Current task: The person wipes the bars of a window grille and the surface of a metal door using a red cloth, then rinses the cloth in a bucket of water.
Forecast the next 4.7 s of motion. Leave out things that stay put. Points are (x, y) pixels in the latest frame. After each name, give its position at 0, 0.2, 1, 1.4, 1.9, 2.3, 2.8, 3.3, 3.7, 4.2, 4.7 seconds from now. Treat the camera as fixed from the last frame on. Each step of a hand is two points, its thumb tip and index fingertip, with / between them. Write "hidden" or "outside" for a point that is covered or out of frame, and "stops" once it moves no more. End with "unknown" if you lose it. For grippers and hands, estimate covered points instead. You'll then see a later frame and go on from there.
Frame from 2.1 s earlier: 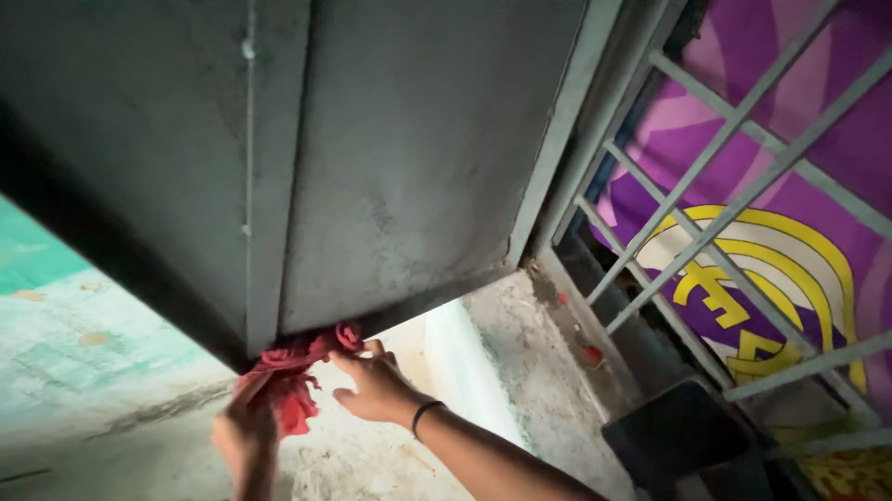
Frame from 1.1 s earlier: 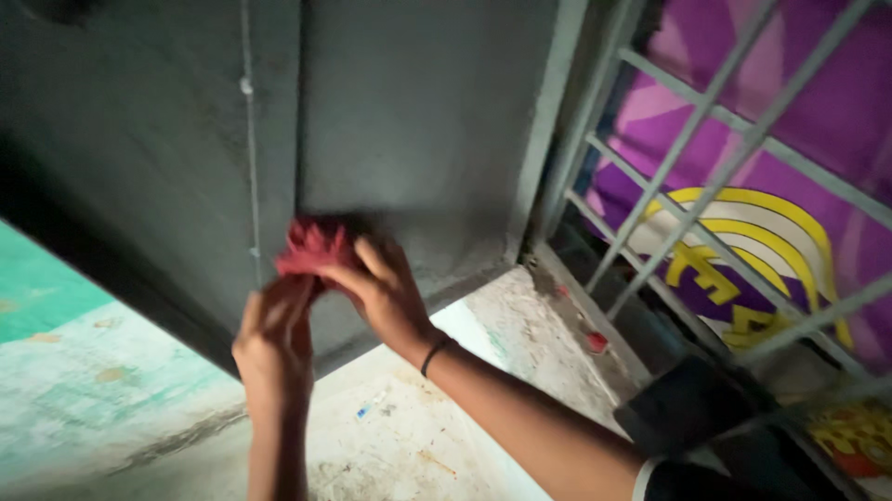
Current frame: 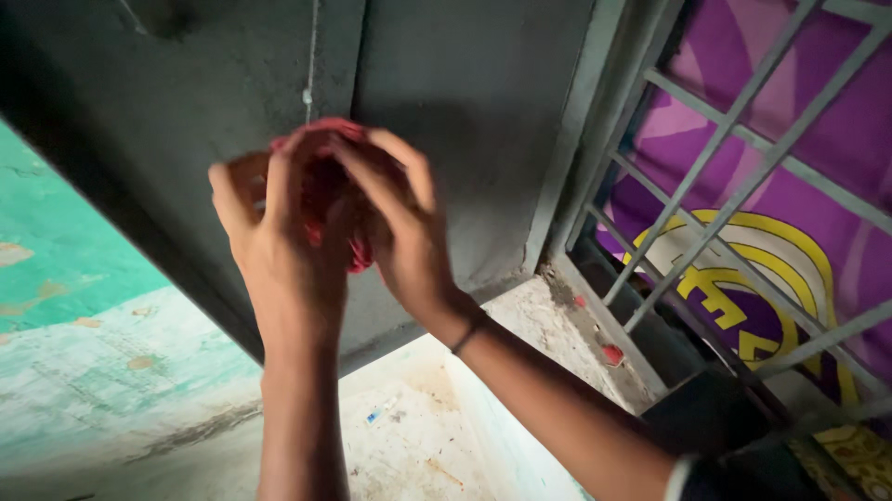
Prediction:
red cloth: (323, 181) (317, 202) (319, 352) (320, 330) (180, 113) (271, 237) (291, 314) (350, 120) (357, 82) (325, 323) (347, 329)
left hand: (342, 211)/(316, 152) (294, 217)/(291, 183) (284, 371)/(273, 371) (302, 335)/(278, 330) (116, 159)/(98, 111) (238, 291)/(235, 271) (288, 353)/(283, 337) (318, 139)/(317, 113) (320, 100)/(337, 70) (300, 353)/(302, 344) (340, 349)/(330, 340)
right hand: (360, 205)/(348, 158) (320, 224)/(302, 192) (314, 378)/(275, 360) (338, 335)/(341, 293) (250, 130)/(157, 84) (272, 273)/(234, 240) (299, 341)/(265, 312) (395, 150)/(386, 126) (387, 126)/(358, 89) (352, 335)/(332, 328) (383, 369)/(363, 344)

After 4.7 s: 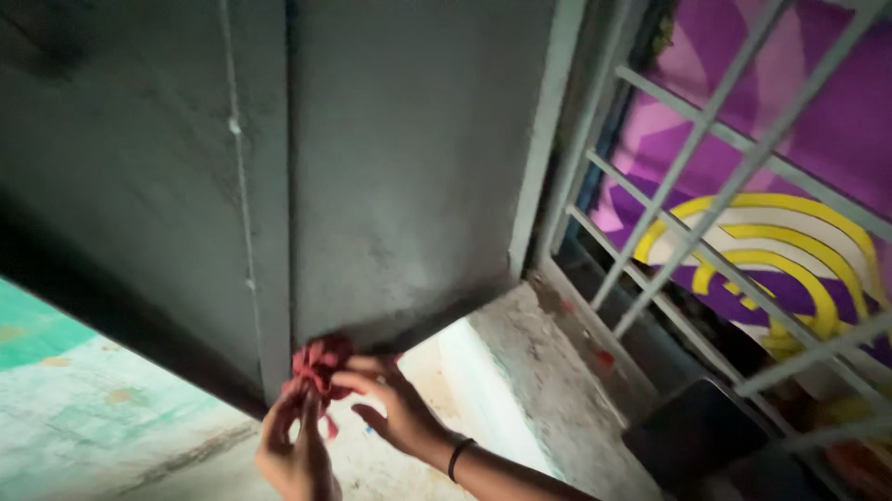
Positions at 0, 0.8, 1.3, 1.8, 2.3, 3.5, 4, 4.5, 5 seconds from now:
red cloth: (318, 367) (374, 156) (397, 350) (405, 351) (458, 213) (451, 328) (480, 288) (540, 13) (507, 264)
left hand: (311, 389)/(301, 380) (327, 164)/(340, 131) (365, 380)/(376, 356) (380, 374)/(374, 361) (429, 226)/(421, 209) (434, 376)/(433, 341) (468, 308)/(470, 298) (506, 57)/(525, 33) (489, 267)/(493, 262)
right hand: (359, 406)/(334, 383) (381, 160)/(352, 130) (408, 376)/(390, 342) (430, 380)/(409, 349) (481, 225)/(491, 177) (466, 342)/(453, 325) (499, 290)/(491, 271) (554, 56)/(553, 10) (517, 258)/(513, 252)

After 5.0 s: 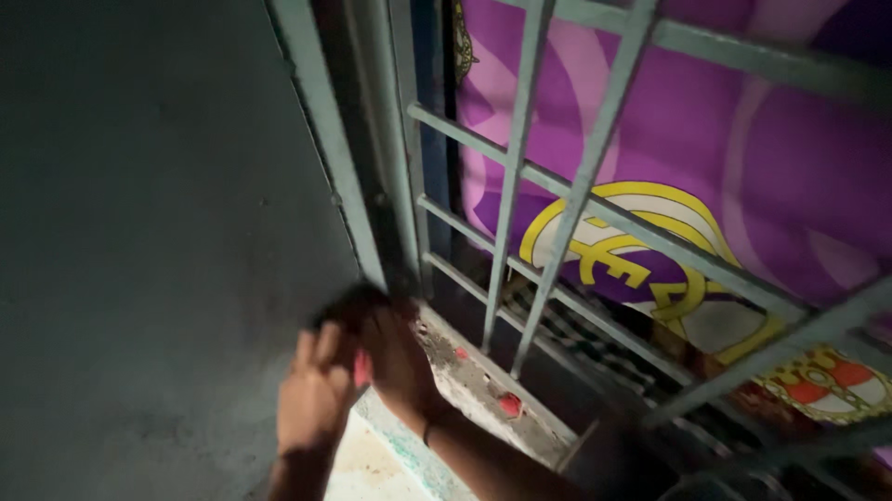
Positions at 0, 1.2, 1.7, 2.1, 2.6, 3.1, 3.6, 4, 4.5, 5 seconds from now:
red cloth: (360, 355) (274, 282) outside hidden outside hidden outside outside hidden hidden
left hand: (338, 369)/(341, 359) (296, 181)/(308, 161) unknown
right hand: (369, 344)/(363, 337) (302, 170)/(306, 169) outside unknown

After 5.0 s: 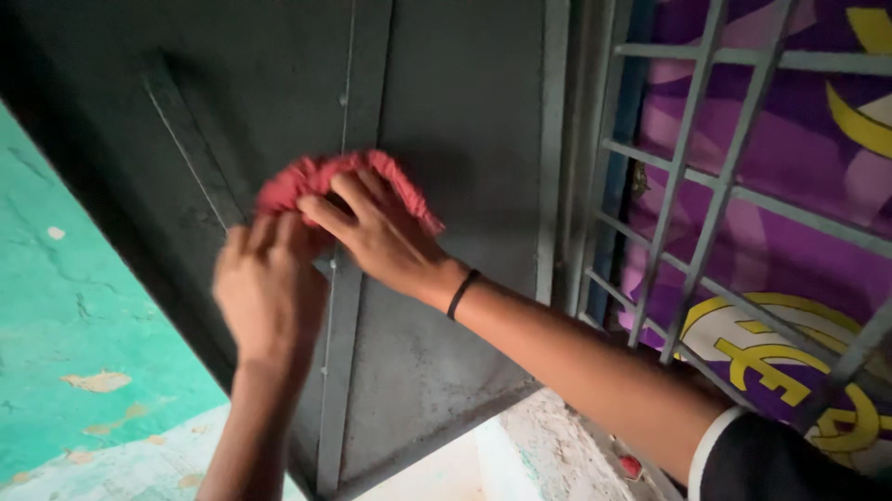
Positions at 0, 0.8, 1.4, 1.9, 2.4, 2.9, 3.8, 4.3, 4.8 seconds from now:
red cloth: (334, 188) (205, 231) (333, 422) (336, 408) (322, 392) (301, 361) (251, 146) (262, 73) outside
left hand: (287, 243)/(293, 223) (201, 286)/(185, 284) (277, 449)/(266, 427) (322, 415)/(289, 383) (321, 381)/(285, 345) (280, 375)/(285, 323) (362, 185)/(252, 146) (385, 51)/outside outside
right hand: (328, 216)/(299, 199) (177, 254)/(146, 220) outside/(246, 486) (316, 283)/(296, 207) (299, 433)/(279, 335) (290, 405)/(240, 341) (302, 192)/(296, 192) (294, 31)/(270, 20) outside

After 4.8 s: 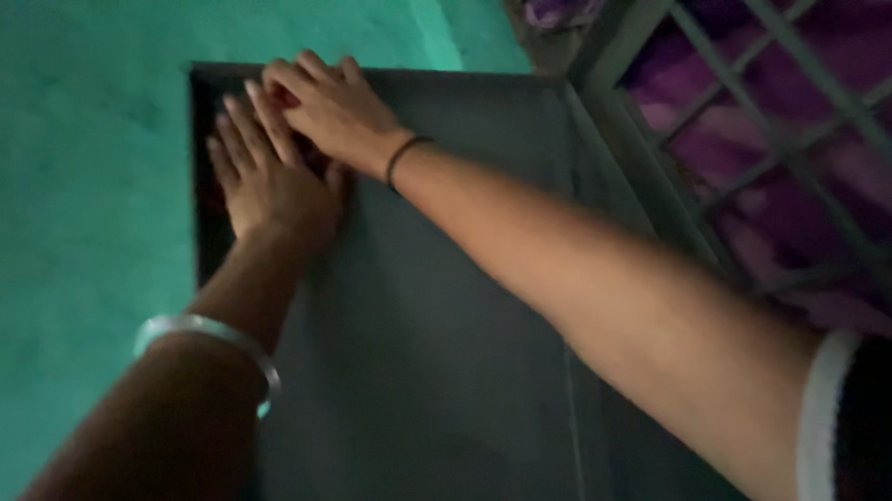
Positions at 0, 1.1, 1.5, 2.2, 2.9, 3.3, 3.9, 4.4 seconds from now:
red cloth: (272, 118) outside (363, 33) (372, 272) (193, 152) (358, 164) (334, 134) (301, 107)
left hand: (337, 159)/(255, 87) outside (406, 106)/(375, 26) (281, 205)/(297, 189) (181, 102)/outside (355, 27)/outside (326, 163)/(297, 92) (287, 111)/(273, 21)
right hand: (292, 121)/(281, 115) outside (411, 58)/(401, 45) (405, 209)/(384, 204) (207, 134)/(161, 52) (363, 55)/outside (342, 190)/(329, 95) (308, 129)/(300, 71)

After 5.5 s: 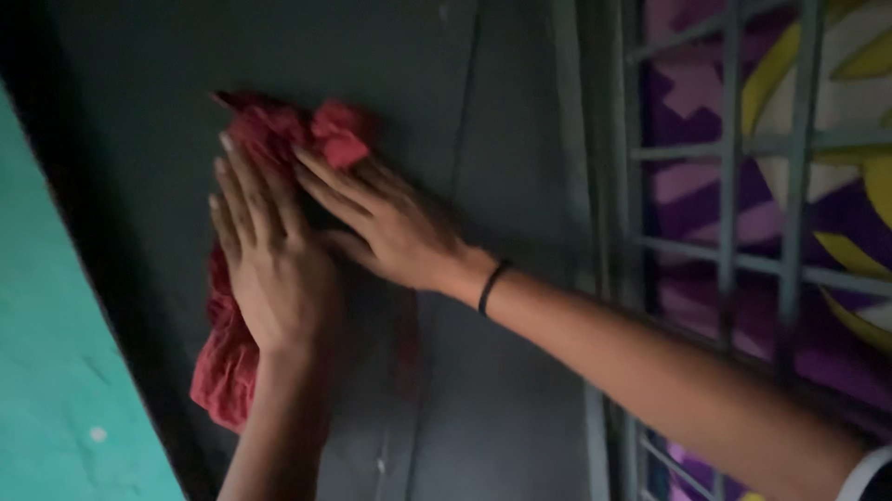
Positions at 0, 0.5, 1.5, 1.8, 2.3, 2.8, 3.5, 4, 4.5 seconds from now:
red cloth: (265, 181) (319, 445) outside outside hidden hidden hidden hidden hidden
left hand: (302, 214)/(263, 147) (338, 469)/(325, 426) outside outside unknown
right hand: (324, 236)/(299, 163) (363, 500)/(346, 444) outside outside unknown

